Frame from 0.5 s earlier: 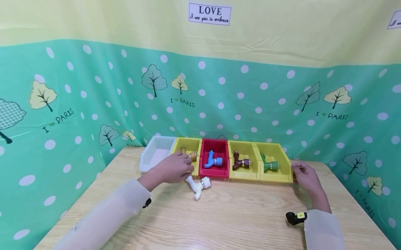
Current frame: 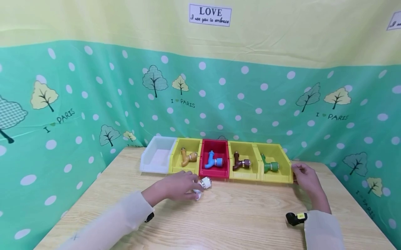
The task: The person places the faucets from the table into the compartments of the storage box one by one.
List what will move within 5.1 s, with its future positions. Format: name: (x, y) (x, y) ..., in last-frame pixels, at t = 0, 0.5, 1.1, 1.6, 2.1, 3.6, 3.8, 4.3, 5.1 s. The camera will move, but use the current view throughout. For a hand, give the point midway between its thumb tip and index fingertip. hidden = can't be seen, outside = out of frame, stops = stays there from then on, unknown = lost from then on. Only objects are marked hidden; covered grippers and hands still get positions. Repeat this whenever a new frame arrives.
white plastic faucet: (200, 186) (201, 186) (202, 187) (202, 185) (192, 174) (159, 153) (160, 153) (162, 153) (164, 152)
left hand: (199, 197) (202, 199) (198, 201) (196, 198) (185, 185) (152, 162) (153, 162) (157, 161) (159, 161)

